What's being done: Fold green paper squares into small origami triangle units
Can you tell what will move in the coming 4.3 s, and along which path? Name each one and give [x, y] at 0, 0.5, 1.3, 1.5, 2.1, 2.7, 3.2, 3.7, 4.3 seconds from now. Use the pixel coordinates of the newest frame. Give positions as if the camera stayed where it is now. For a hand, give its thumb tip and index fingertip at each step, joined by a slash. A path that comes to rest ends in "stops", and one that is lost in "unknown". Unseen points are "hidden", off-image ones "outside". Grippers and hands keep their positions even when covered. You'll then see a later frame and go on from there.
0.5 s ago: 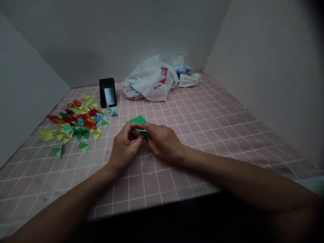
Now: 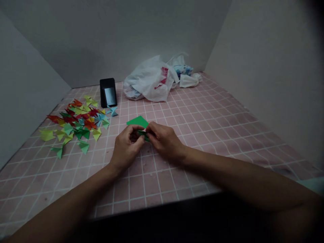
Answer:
right hand: [148, 135]/[148, 137] [147, 135]/[145, 138] [148, 137]/[140, 137] [149, 137]/[141, 138] [149, 134]/[146, 138] [150, 134]/[150, 135] [150, 136]/[148, 135] [149, 136]/[148, 141] [149, 135]/[147, 139]

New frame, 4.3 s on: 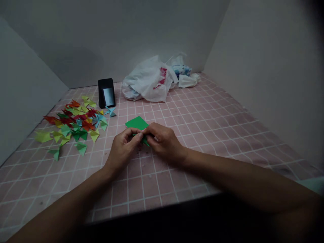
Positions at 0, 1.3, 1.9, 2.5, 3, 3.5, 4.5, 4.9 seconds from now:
left hand: [145, 133]/[144, 136] [142, 134]/[142, 137] [142, 134]/[142, 136] [142, 131]/[141, 130] [142, 132]/[141, 131] [142, 132]/[141, 128] [141, 131]/[140, 133] [142, 132]/[140, 135]

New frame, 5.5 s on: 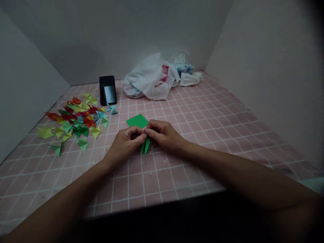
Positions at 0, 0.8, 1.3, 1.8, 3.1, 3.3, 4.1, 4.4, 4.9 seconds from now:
small folded green origami piece: [146, 143] [150, 136] [151, 131] [153, 132] [153, 135] [154, 134] [143, 126] [144, 129] [144, 131]
left hand: [148, 135]/[146, 139] [149, 133]/[149, 131] [148, 132]/[149, 129] [151, 136]/[150, 133] [150, 137]/[149, 132] [152, 138]/[150, 136] [144, 129]/[141, 130] stops
right hand: [144, 131]/[151, 137] [148, 125]/[153, 129] [150, 120]/[153, 126] [149, 121]/[153, 126] [144, 126]/[150, 131] [144, 126]/[149, 130] [141, 133]/[147, 130] [147, 130]/[147, 131] [146, 131]/[147, 133]

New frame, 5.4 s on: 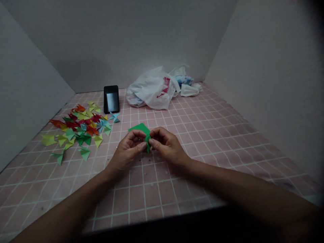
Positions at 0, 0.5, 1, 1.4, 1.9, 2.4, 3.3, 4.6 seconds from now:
small folded green origami piece: [148, 142] [148, 141] [150, 144] [144, 138] [144, 135] [144, 137] [145, 138] [145, 141]
left hand: [148, 144]/[144, 137] [149, 145]/[146, 145] [151, 148]/[148, 148] [147, 141]/[143, 140] [143, 137]/[141, 136] [145, 136]/[144, 136] [145, 141]/[139, 137] [149, 138]/[145, 147]
right hand: [148, 141]/[150, 140] [148, 143]/[152, 144] [152, 142]/[155, 145] [147, 144]/[150, 143] [147, 143]/[150, 141] [146, 144]/[149, 141] [145, 141]/[147, 141] [146, 145]/[149, 147]

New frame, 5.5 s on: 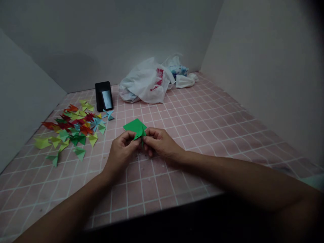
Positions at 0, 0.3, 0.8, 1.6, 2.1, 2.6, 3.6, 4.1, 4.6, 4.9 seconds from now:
left hand: [142, 140]/[140, 141] [141, 139]/[140, 142] [141, 139]/[140, 141] [139, 134]/[138, 133] [142, 134]/[138, 137] [141, 137]/[131, 129] [141, 139]/[138, 141] [142, 138]/[139, 141] [141, 136]/[138, 138] [141, 137]/[138, 138]
right hand: [141, 140]/[145, 142] [140, 139]/[144, 142] [140, 140]/[144, 143] [141, 138]/[144, 140] [140, 137]/[146, 135] [140, 138]/[141, 137] [141, 140]/[145, 140] [141, 139]/[145, 139] stops

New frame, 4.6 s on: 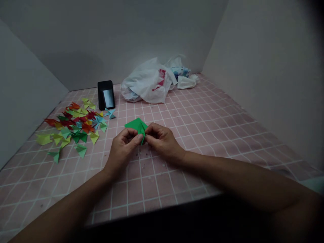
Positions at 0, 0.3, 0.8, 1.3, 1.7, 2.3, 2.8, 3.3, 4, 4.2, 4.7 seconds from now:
left hand: [143, 135]/[139, 137] [143, 136]/[139, 137] [143, 136]/[138, 134] [144, 136]/[139, 134] [144, 137]/[139, 132] [141, 138]/[140, 134] [138, 133]/[137, 131] [138, 133]/[138, 134] [136, 133]/[137, 134] [135, 131]/[137, 133] [141, 135]/[138, 137]
right hand: [143, 137]/[146, 138] [142, 134]/[147, 136] [144, 132]/[148, 130] [146, 128]/[149, 133] [143, 135]/[144, 131] [145, 136]/[145, 137] [145, 134]/[146, 134] [144, 134]/[146, 133] [145, 134]/[146, 133] [144, 134]/[146, 133] [141, 134]/[144, 129]

